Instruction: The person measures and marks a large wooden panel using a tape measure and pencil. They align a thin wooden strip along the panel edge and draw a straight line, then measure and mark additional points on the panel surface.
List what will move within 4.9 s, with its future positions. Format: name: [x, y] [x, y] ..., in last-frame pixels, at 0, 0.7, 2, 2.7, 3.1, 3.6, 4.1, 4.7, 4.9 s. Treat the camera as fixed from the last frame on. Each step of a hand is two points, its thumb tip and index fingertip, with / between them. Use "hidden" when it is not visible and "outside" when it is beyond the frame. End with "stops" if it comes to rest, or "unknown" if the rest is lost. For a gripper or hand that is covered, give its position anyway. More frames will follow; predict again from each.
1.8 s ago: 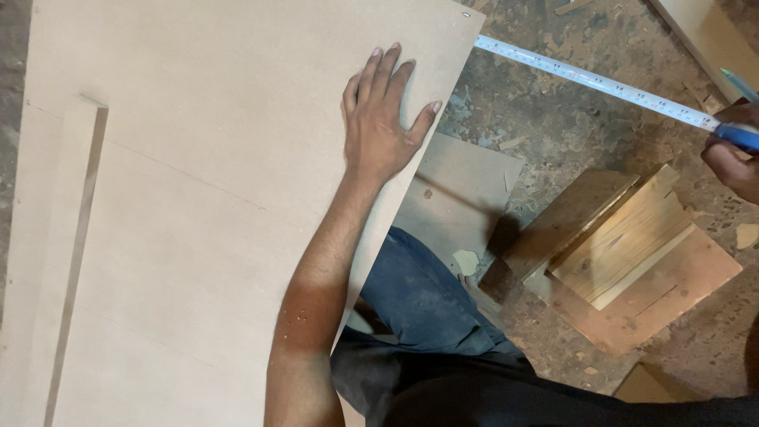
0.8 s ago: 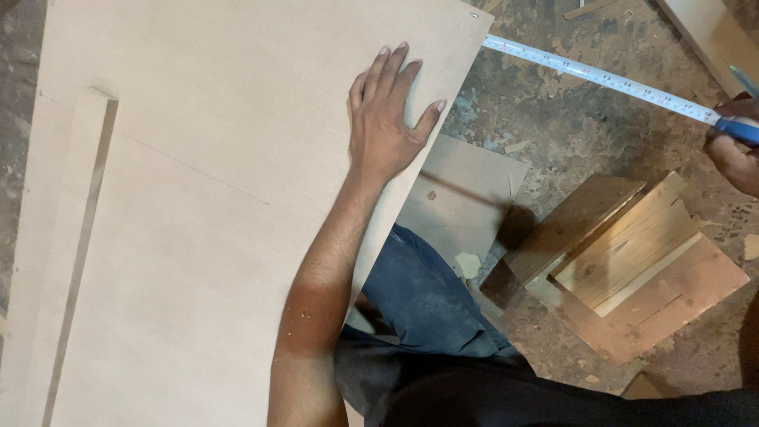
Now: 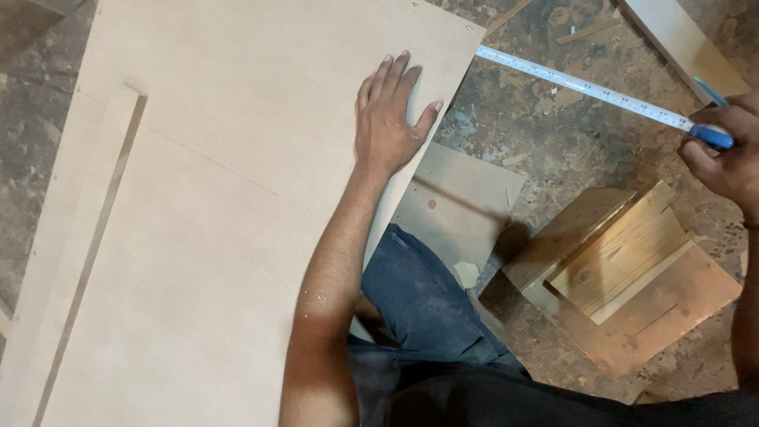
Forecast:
blue tape measure: [712, 135] [711, 134] [701, 141] [706, 135] [707, 136] [703, 139] [694, 144] [697, 151] [688, 207]
green pencil: [714, 95] [713, 94] [698, 103] [701, 97] [703, 98] [702, 102] [691, 107] [700, 112] [697, 172]
right hand: [691, 137]/[698, 129] [684, 131]/[695, 129] [676, 143]/[681, 147] [671, 135]/[676, 141] [674, 133]/[677, 151] [672, 137]/[676, 145] [669, 144]/[675, 145] [677, 157]/[682, 151] [667, 210]/[681, 194]

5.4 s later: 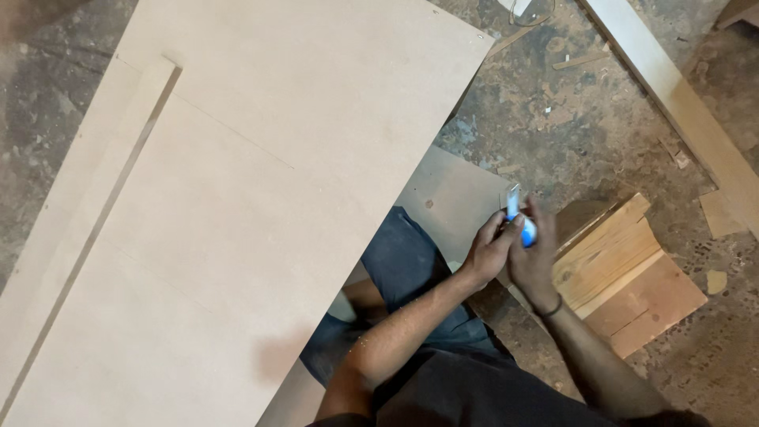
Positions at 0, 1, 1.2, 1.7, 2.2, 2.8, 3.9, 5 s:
blue tape measure: [525, 230] [380, 19] [386, 7] outside outside outside stops
green pencil: [615, 149] [502, 65] [503, 59] [512, 69] [531, 67] [559, 62] [445, 33] [445, 34]
left hand: [516, 220]/[512, 207] [415, 24]/[406, 11] [420, 12]/[414, 2] [392, 0]/outside [389, 3]/outside outside stops
right hand: [515, 227]/[532, 201] [478, 54]/[484, 54] [475, 52]/[482, 57] [492, 50]/[497, 57] [503, 66]/[509, 72] [528, 68]/[531, 68] [422, 23]/[420, 23] [421, 24]/[420, 23]

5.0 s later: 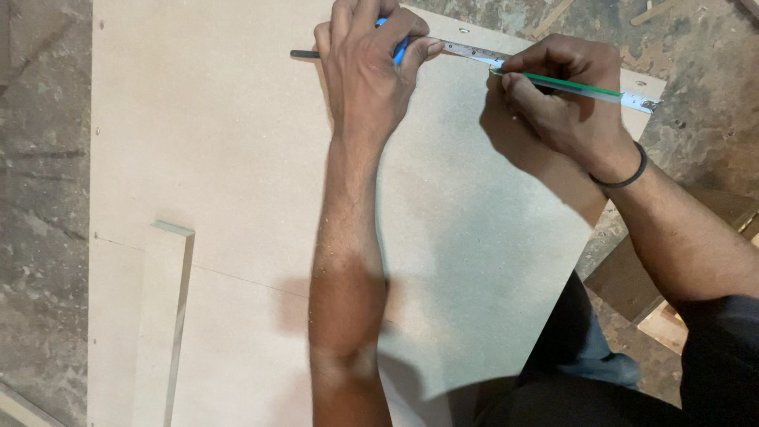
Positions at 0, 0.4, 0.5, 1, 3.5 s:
blue tape measure: [391, 40] [391, 40] [391, 39] [409, 79] outside
green pencil: [557, 84] [555, 82] [557, 87] [607, 221] outside
left hand: [442, 44]/[425, 39] [439, 43]/[423, 41] [439, 44]/[422, 40] [457, 91]/[432, 68] outside
right hand: [512, 74]/[509, 71] [511, 71]/[509, 73] [511, 75]/[510, 78] [576, 181]/[571, 160] outside

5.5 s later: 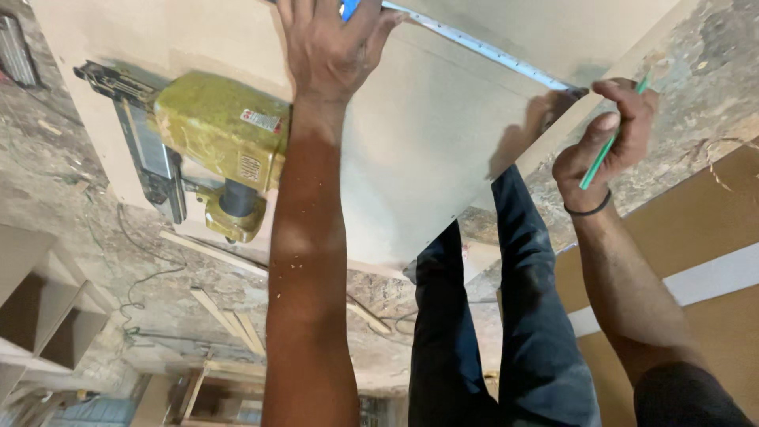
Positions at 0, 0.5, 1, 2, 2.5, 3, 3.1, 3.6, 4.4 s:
blue tape measure: [350, 8] [346, 23] [347, 21] [349, 19] [347, 19] [434, 127] [447, 143] [385, 162] [362, 162]
green pencil: [612, 135] [496, 96] [491, 94] [493, 93] [493, 91] [516, 169] [545, 230] [597, 226] outside
left hand: [387, 21]/[370, 2] [401, 19]/[383, 12] [403, 22]/[387, 7] [401, 24]/[380, 7] [406, 20]/[383, 8] unknown
right hand: [596, 114]/[606, 85] [467, 64]/[472, 59] [463, 66]/[470, 60] [462, 67]/[469, 60] [467, 69]/[473, 63] [494, 135]/[494, 129] [521, 191]/[521, 183] [566, 210]/[561, 199] outside/[738, 325]

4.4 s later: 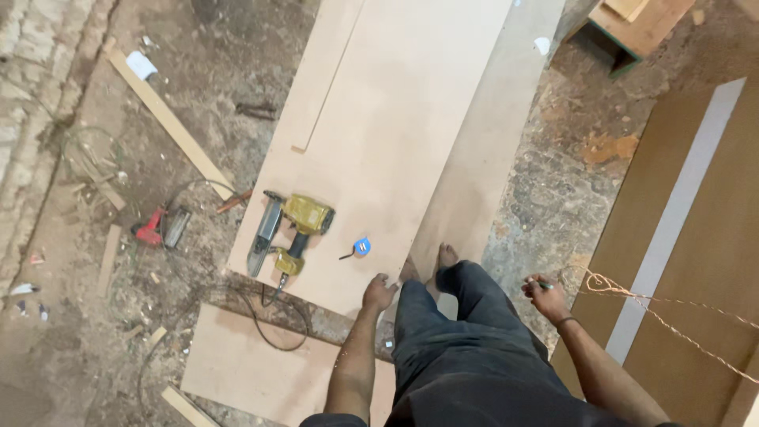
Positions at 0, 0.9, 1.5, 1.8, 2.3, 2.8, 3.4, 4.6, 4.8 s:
green pencil: [544, 285] [666, 128] outside outside outside outside outside [404, 44] [413, 29]
long pale wooden strip: hidden hidden outside outside outside outside outside [414, 46] [419, 41]
left hand: [404, 279]/[389, 268] [516, 93]/[495, 93] outside outside outside outside outside outside outside
right hand: [524, 269]/[517, 271] [657, 113]/[649, 119] outside outside outside outside outside [424, 50]/[393, 47] [428, 40]/[400, 36]

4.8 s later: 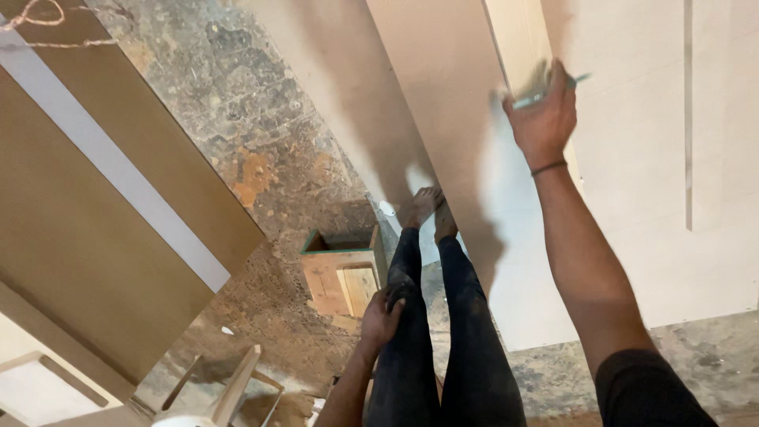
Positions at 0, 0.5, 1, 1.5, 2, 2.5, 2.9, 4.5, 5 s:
green pencil: [547, 93] [567, 247] [537, 235] [523, 235] [507, 269] [522, 362] hidden hidden hidden
long pale wooden strip: [525, 71] [538, 153] [544, 186] [532, 193] [505, 169] [505, 187] [537, 220] [483, 112] [487, 117]
left hand: [404, 298]/[392, 284] [505, 163]/[540, 116] [491, 158]/[536, 107] [473, 158]/[515, 111] [464, 165]/[509, 106] [508, 112]/[461, 56] [506, 116]/[463, 63] [474, 45]/[408, 5] [477, 54]/[413, 16]
right hand: [509, 102]/[562, 65] [530, 244]/[576, 221] [518, 227]/[555, 219] [515, 229]/[544, 216] [485, 253]/[529, 255] [522, 339]/[525, 346] [530, 340]/[529, 340] unknown

